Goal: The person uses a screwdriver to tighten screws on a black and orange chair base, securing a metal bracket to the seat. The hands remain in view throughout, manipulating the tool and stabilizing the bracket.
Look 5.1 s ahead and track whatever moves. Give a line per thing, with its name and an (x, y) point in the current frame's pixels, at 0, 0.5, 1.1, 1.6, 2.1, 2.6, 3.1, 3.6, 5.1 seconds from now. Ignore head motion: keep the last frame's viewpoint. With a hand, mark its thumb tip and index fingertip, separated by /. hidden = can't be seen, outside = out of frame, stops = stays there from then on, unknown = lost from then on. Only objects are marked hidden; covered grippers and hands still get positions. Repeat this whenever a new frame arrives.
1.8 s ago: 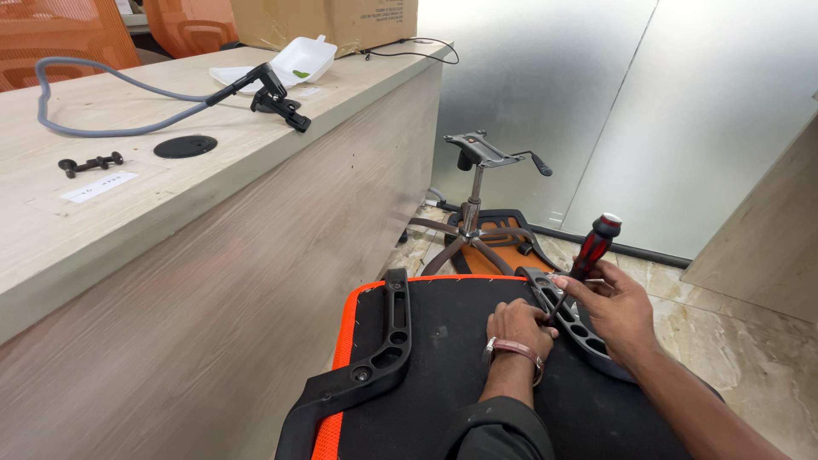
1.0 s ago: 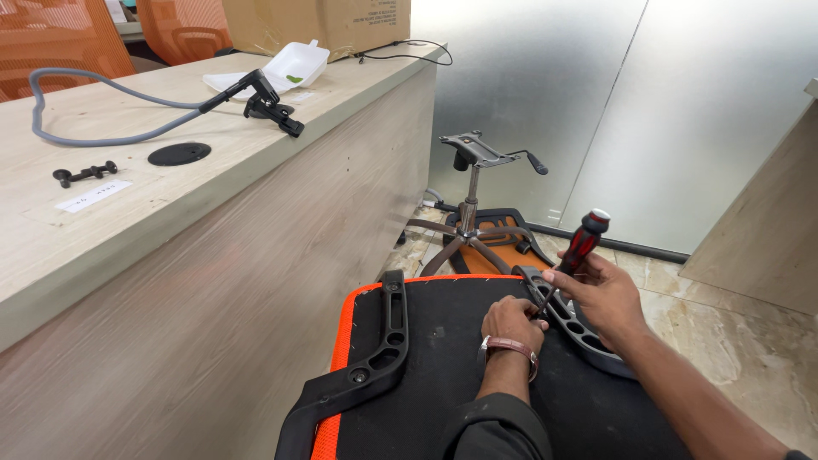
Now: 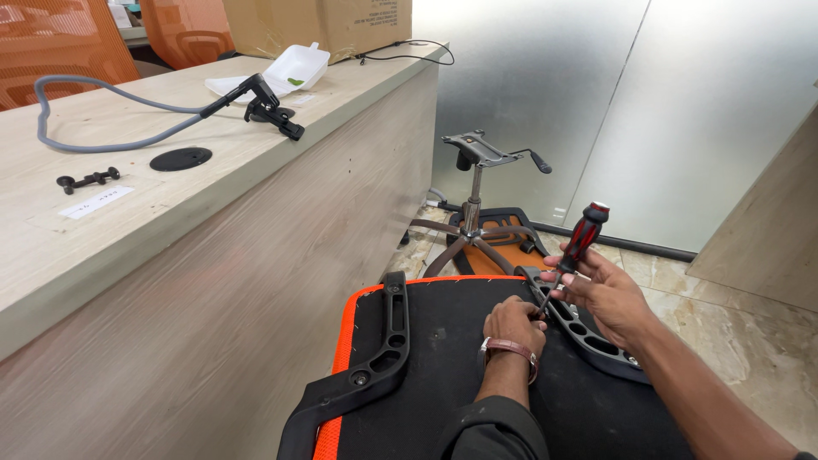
right hand: (563, 274)/(560, 246) (555, 275)/(556, 254) (554, 275)/(556, 251) (554, 275)/(561, 257) (554, 275)/(565, 259) (555, 280)/(564, 261) (560, 276)/(568, 256) (561, 276)/(569, 253) (564, 279)/(565, 263)

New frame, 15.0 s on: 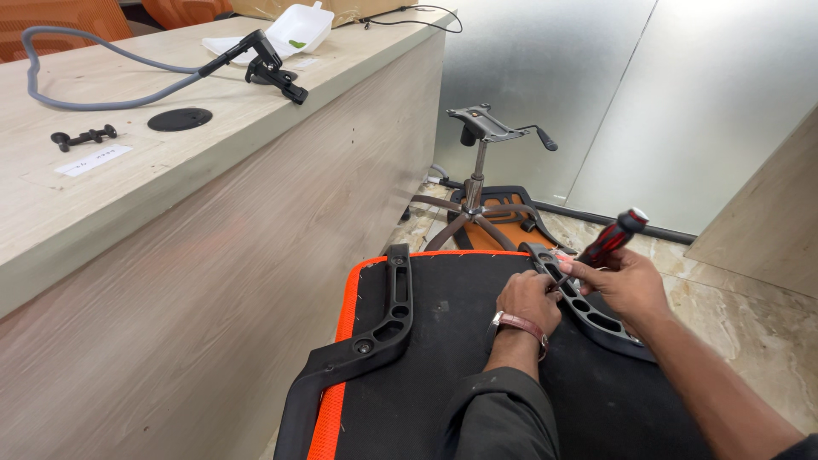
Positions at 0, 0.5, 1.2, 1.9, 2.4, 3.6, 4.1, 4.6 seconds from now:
red and black screwdriver: (597, 250) (590, 247) (593, 251) (585, 248) (583, 245) (569, 242) (580, 246) (571, 243)
right hand: (566, 266)/(577, 264) (569, 263)/(579, 252) (567, 263)/(568, 252) (578, 264)/(570, 242) (575, 267)/(569, 240) (556, 259)/(571, 238) (572, 263)/(562, 235) (559, 261)/(557, 238)

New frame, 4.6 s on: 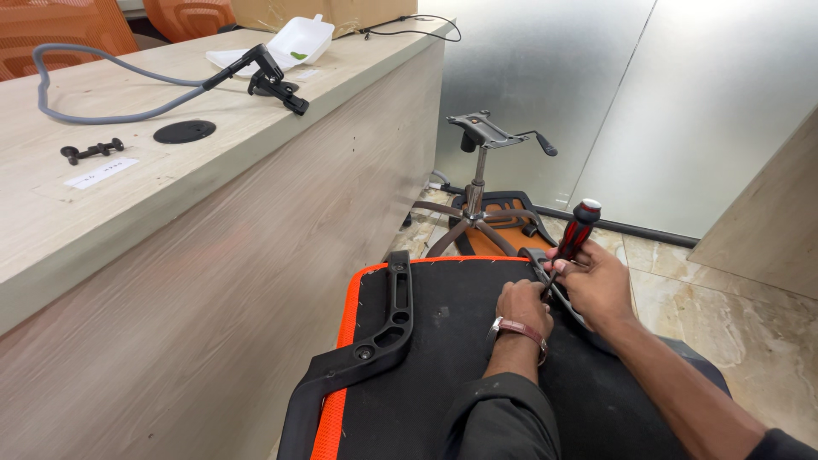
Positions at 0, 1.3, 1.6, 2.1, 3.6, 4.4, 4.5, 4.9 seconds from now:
right hand: (557, 265)/(555, 242) (549, 212)/(546, 213) (548, 206)/(547, 210) (539, 206)/(546, 213) (545, 220)/(552, 233) (548, 217)/(555, 223) (548, 219)/(556, 225) (546, 219)/(546, 220)

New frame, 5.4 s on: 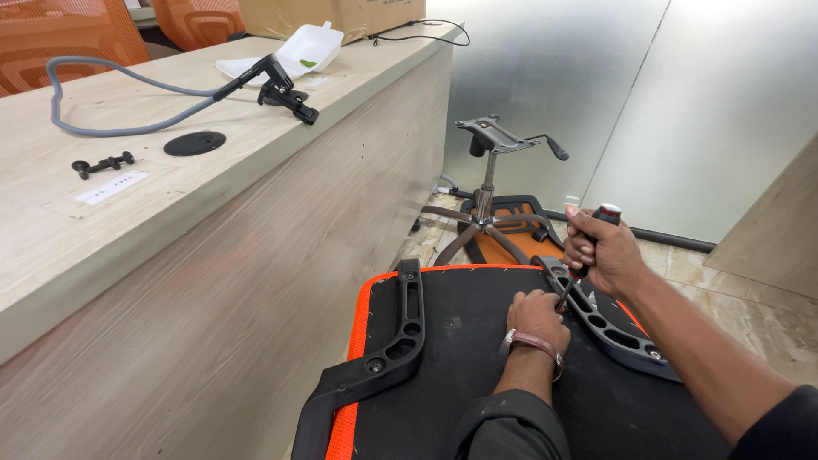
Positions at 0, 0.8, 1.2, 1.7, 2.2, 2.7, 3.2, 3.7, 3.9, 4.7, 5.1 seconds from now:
red and black screwdriver: (584, 256) (583, 254) (622, 239) (593, 206) (576, 205) (576, 202) (580, 206) (581, 207) (582, 209) (580, 204) (573, 203)
left hand: (558, 319)/(560, 312) (558, 318)/(560, 306) (556, 312)/(553, 303) (564, 275)/(531, 250) (572, 279)/(536, 251) (577, 279)/(537, 251) (591, 284)/(549, 256) stops
right hand: (570, 207)/(578, 232) (561, 224)/(569, 234) (627, 204)/(623, 216) (591, 190)/(608, 178) (572, 190)/(582, 178) (570, 189)/(583, 177) (570, 173)/(578, 189) (568, 178)/(579, 190) (568, 186)/(582, 192) (568, 212)/(572, 201) (556, 213)/(569, 208)

